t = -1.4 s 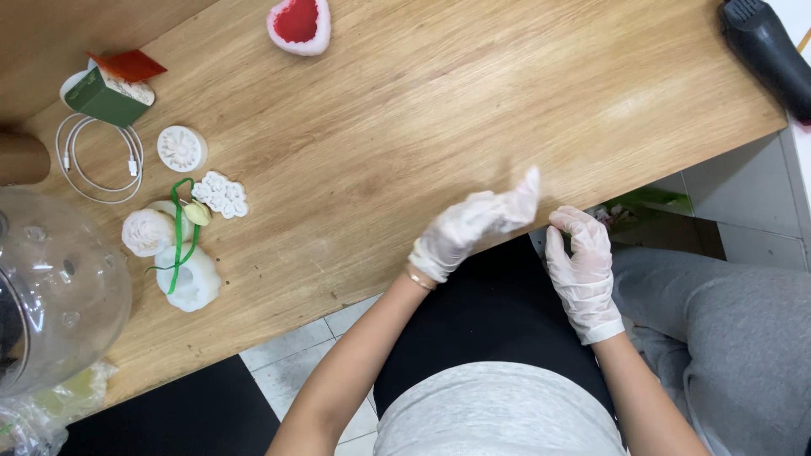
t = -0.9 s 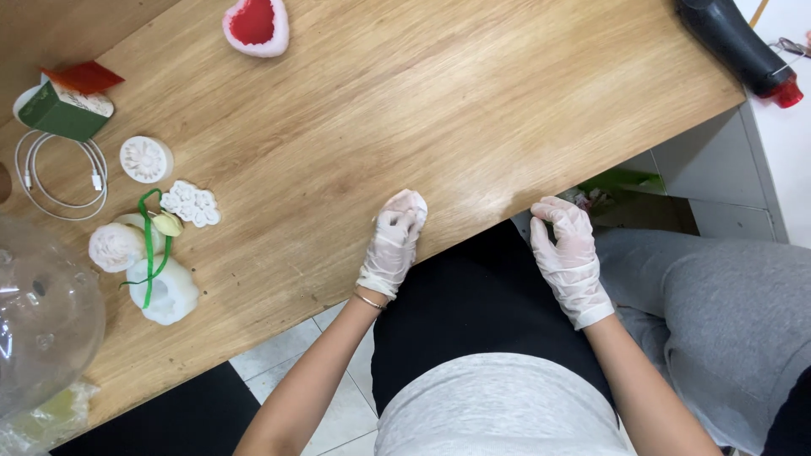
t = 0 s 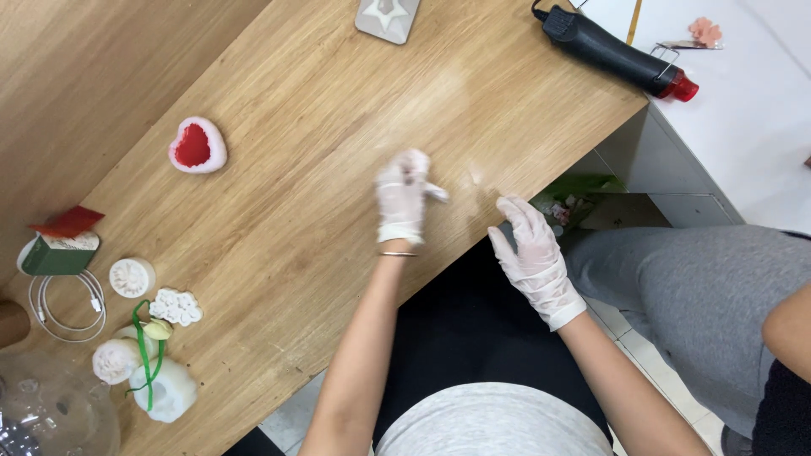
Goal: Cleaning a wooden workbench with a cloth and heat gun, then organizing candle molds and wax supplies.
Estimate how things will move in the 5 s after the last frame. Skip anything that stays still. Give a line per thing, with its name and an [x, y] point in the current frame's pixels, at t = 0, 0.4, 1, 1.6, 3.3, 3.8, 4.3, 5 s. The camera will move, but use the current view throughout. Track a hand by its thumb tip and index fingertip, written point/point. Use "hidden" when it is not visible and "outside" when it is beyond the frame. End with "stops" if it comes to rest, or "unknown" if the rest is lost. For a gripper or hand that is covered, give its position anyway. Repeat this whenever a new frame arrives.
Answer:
small white wiping cloth: [422, 177] [426, 134] [507, 194] [626, 240] hidden hidden hidden hidden
steel pot with wooden handle: hidden hidden outside outside outside [376, 129] [349, 193] [349, 193]
cream electric hot plate: hidden hidden outside outside outside [390, 149] [378, 194] [378, 194]
left hand: [415, 171]/[418, 178] [422, 126]/[424, 130] [512, 211]/[521, 199] [420, 257]/[425, 254] unknown
right hand: [490, 236]/[499, 205] [520, 231]/[522, 213] [518, 230]/[525, 186] [623, 251]/[625, 249] outside [334, 176]/[404, 105] [369, 205]/[386, 169] outside

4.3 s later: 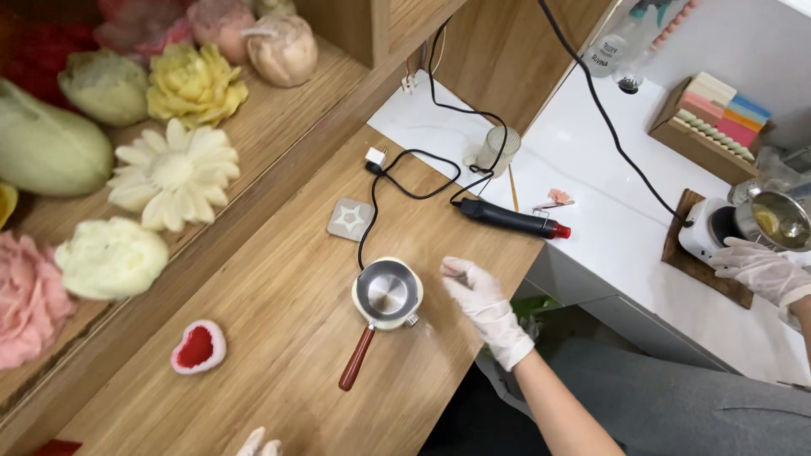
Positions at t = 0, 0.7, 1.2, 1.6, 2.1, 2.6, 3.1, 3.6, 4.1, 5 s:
black heat gun with red nozzle: [511, 219] [511, 219] [511, 219] [511, 219] [535, 222] [638, 211] [657, 195] [675, 165] [627, 116] [632, 81]
white plug with black cord: [374, 160] [374, 160] [374, 160] [374, 160] [374, 160] [374, 160] [374, 160] [374, 160] [393, 166] [463, 130]
left hand: [268, 434]/[262, 423] outside outside [689, 69]/[672, 82] [564, 236]/[605, 248] [607, 189]/[644, 201] [598, 108]/[599, 128] [627, 123]/[599, 151] [422, 121]/[409, 127] [550, 40]/outside
right hand: [441, 288]/[445, 260] outside outside outside [561, 206]/[538, 168] [667, 152]/[670, 124] [662, 152]/[689, 125] [670, 127]/[723, 99] [616, 84]/[632, 70] [509, 105]/[514, 59]

